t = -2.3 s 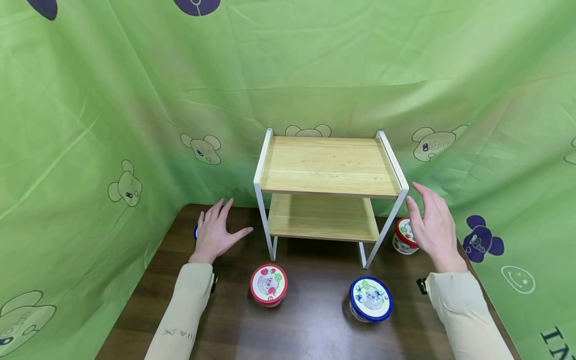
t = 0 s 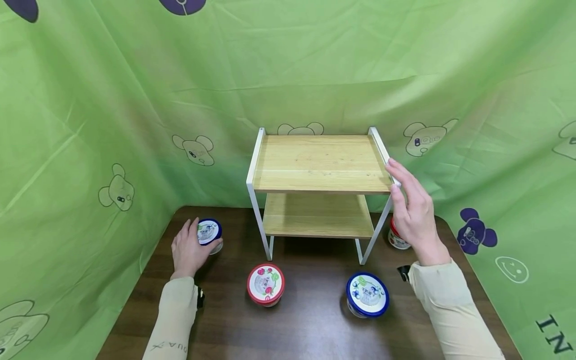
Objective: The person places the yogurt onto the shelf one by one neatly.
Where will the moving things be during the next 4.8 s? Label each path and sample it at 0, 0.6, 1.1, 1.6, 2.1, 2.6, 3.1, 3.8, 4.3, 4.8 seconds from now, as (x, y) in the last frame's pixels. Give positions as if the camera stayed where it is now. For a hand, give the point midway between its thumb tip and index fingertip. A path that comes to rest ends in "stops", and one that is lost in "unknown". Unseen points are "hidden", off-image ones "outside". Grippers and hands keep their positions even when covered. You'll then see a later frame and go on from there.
blue-lidded yogurt cup: (210, 235) (209, 235) (210, 234) (208, 235) (208, 234) (208, 234) (205, 232) (204, 228) (203, 223) (202, 219)
left hand: (212, 231) (211, 233) (211, 232) (207, 231) (207, 234) (208, 235) (206, 233) (205, 228) (207, 222) (207, 218)

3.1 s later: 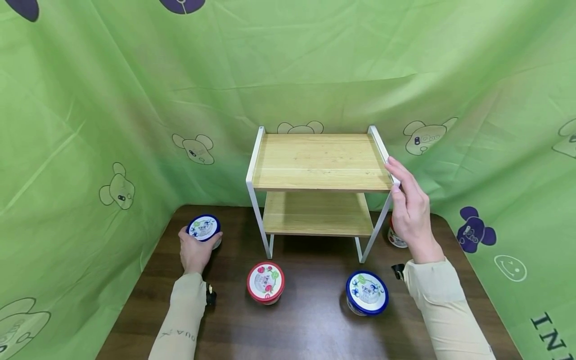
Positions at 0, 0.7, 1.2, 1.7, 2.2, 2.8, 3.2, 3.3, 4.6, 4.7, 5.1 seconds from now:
blue-lidded yogurt cup: (205, 230) (204, 226) (204, 221) (205, 217) (204, 215) stops
left hand: (206, 232) (205, 226) (207, 221) (207, 216) unknown

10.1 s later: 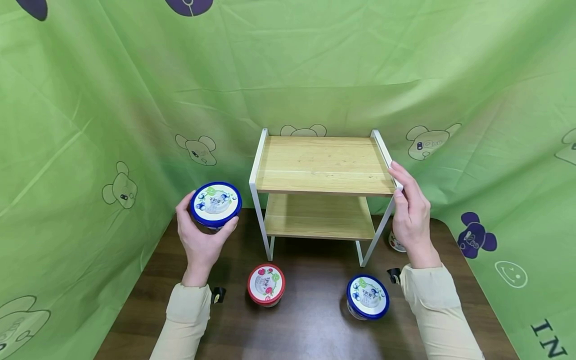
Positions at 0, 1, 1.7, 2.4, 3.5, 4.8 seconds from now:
blue-lidded yogurt cup: (216, 205) (221, 206) (230, 207) (238, 209) (255, 208) (277, 206)
left hand: (218, 207) (222, 207) (232, 209) (239, 210) (257, 209) (280, 207)

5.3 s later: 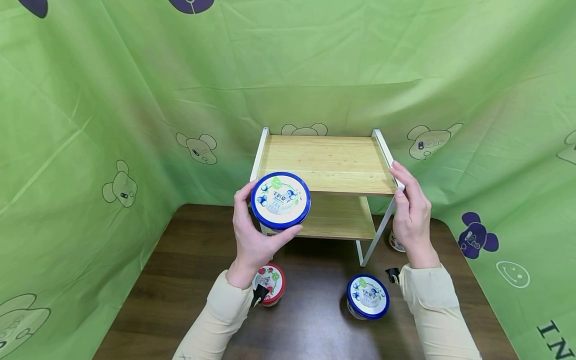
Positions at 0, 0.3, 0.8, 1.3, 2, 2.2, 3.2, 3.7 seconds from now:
blue-lidded yogurt cup: (281, 201) (283, 199) (285, 194) (288, 184) (290, 175) (291, 174) (291, 164) hidden
left hand: (284, 203) (285, 201) (288, 197) (291, 187) (295, 179) (294, 177) (296, 167) unknown

